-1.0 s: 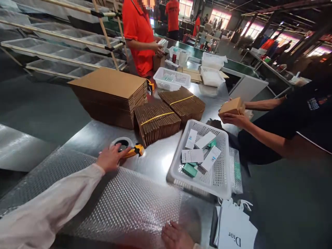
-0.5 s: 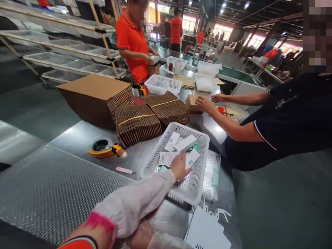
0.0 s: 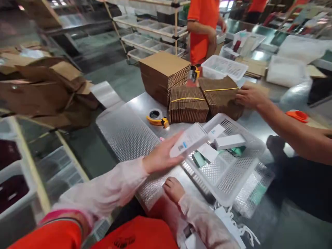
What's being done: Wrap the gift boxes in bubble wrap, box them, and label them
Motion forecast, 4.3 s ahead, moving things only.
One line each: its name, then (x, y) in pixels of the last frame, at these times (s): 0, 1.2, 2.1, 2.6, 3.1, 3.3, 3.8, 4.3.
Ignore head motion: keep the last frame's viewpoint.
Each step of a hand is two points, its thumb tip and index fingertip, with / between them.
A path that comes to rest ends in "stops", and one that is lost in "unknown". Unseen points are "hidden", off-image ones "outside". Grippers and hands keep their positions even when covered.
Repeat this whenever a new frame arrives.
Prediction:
white box with blue logo: (188, 141) (163, 170) (154, 165) (151, 163) (151, 175) (155, 170) hidden hidden
bubble wrap sheet: (132, 142) (126, 145) (121, 138) (118, 134) (113, 135) (117, 138) stops
small green box: (199, 159) (199, 159) (199, 159) (199, 159) (199, 159) (199, 159) (194, 154) (188, 148)
left hand: (185, 158)/(187, 134) (157, 178)/(156, 164) (148, 171)/(148, 163) (143, 167)/(144, 154) (144, 184)/(145, 165) (145, 184)/(143, 162) (201, 161)/(203, 165) (186, 152)/(191, 143)
right hand: (163, 187)/(161, 187) (165, 190)/(163, 189) (150, 164)/(149, 160) unknown

